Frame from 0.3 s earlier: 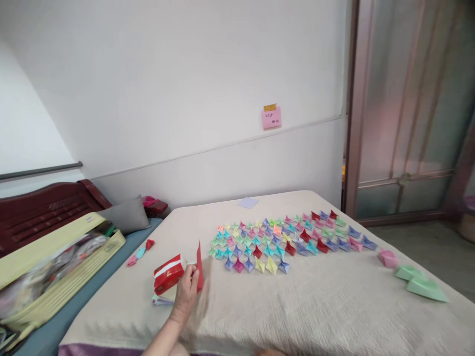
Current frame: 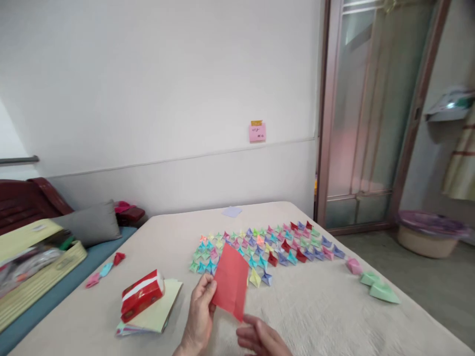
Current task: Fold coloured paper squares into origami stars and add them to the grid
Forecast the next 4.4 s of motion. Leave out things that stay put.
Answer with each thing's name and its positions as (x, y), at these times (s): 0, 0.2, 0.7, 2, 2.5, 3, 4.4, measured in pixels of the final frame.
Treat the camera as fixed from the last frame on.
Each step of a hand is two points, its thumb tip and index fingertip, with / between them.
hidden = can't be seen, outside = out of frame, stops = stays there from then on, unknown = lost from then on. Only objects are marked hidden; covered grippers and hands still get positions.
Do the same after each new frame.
red paper square: (231, 282) (252, 295) (249, 304) (244, 302) (249, 304) (247, 303) (238, 274)
left hand: (214, 279)/(216, 288) (229, 283)/(228, 291) (230, 298)/(232, 302) (229, 293)/(230, 294) (239, 309)/(239, 298) (235, 309)/(228, 281) (241, 284)/(241, 276)

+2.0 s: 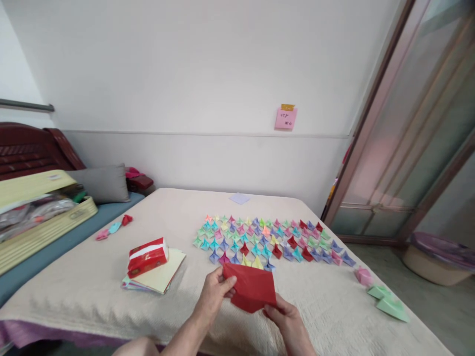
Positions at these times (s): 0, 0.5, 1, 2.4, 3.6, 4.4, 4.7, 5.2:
red paper square: (251, 287) (256, 290) (254, 289) (249, 260) (253, 271) (240, 267) stops
left hand: (237, 276)/(236, 276) (247, 293)/(247, 282) (240, 291)/(236, 264) (251, 270)/(251, 262) (234, 276)/(243, 252) (237, 263)/(242, 264) (240, 263)/(243, 268) (244, 273)/(245, 276)
right hand: (263, 304)/(258, 293) (277, 291)/(272, 280) (284, 293)/(271, 281) (266, 263)/(265, 248) (265, 283)/(262, 281) (261, 291)/(263, 258) (255, 293)/(249, 271) (259, 282)/(257, 283)

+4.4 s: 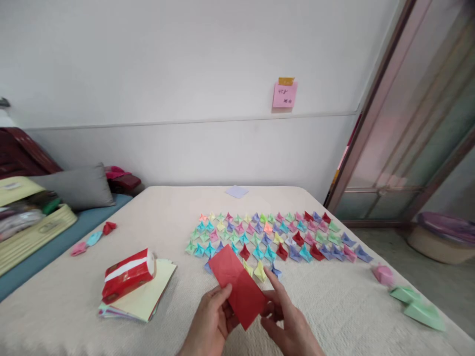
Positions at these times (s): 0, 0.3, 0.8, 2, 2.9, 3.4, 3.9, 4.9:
red paper square: (238, 286) (239, 290) (240, 288) (255, 302) (255, 296) (257, 304) (256, 312) (263, 314)
left hand: (234, 283)/(240, 283) (237, 285)/(241, 289) (244, 297)/(245, 298) (251, 303)/(250, 303) (256, 312)/(252, 314) (260, 323)/(262, 325) (256, 312)/(259, 308) (256, 322)/(258, 294)
right hand: (266, 314)/(266, 271) (260, 321)/(250, 294) (264, 309)/(261, 309) (257, 311)/(257, 314) (265, 304)/(265, 283) (269, 307)/(267, 286) (280, 319)/(276, 312) (278, 322)/(266, 313)

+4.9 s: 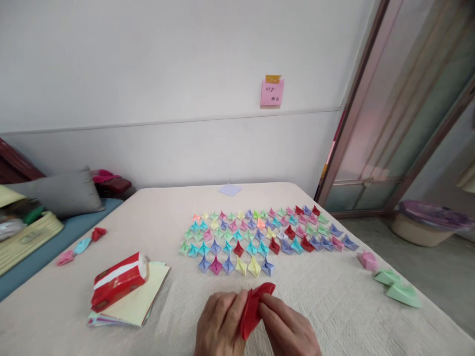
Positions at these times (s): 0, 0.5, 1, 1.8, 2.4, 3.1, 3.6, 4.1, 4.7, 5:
red paper square: (254, 308) (255, 310) (254, 319) (255, 326) (252, 319) (248, 308) (247, 298) (246, 296) (253, 304) (251, 310)
left hand: (247, 316)/(248, 289) (245, 352)/(243, 288) (235, 325)/(253, 328) (235, 351)/outside (250, 317)/(251, 326) (247, 312)/(246, 296) (250, 310)/(252, 303) (253, 317)/(254, 321) (257, 319)/(258, 328) (259, 322)/(260, 323)
right hand: (269, 314)/(256, 307) (267, 316)/(254, 311) (260, 317)/(251, 327) (277, 330)/(267, 347) (267, 319)/(268, 324) (258, 303)/(262, 285) (254, 306)/(254, 291) (261, 304)/(261, 275) (265, 318)/(262, 297) (263, 325)/(255, 319)

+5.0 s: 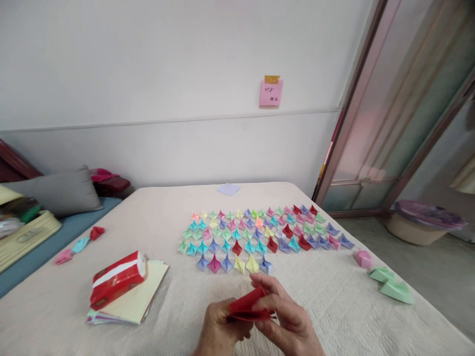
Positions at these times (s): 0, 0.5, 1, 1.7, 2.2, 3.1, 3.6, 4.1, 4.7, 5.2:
red paper square: (249, 306) (248, 309) (244, 298) (250, 312) (249, 306) (248, 303) (249, 299) (248, 297) stops
left hand: (257, 317)/(258, 319) (256, 309)/(250, 319) (256, 314)/(253, 316) (248, 306)/(250, 307) (238, 306)/(245, 306) (240, 308)/(246, 311) (240, 311)/(248, 309) (244, 302)/(245, 299) (240, 296)/(233, 270) (240, 298)/(232, 271)
right hand: (260, 320)/(253, 314) (254, 321)/(247, 316) (257, 310)/(257, 314) (253, 300)/(254, 310) (262, 313)/(252, 307) (263, 313)/(255, 310) (267, 314)/(255, 309) (253, 302)/(252, 303) (253, 302)/(253, 275) (251, 304)/(252, 279)

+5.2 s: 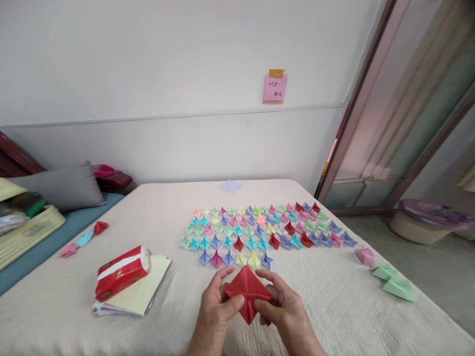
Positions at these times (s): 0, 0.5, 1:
red paper square: (248, 292) (242, 297) (244, 301)
left hand: (243, 293)/(234, 267) (245, 298)/(231, 265) (247, 306)/(235, 269)
right hand: (253, 298)/(254, 275) (247, 297)/(254, 313) (248, 304)/(253, 314)

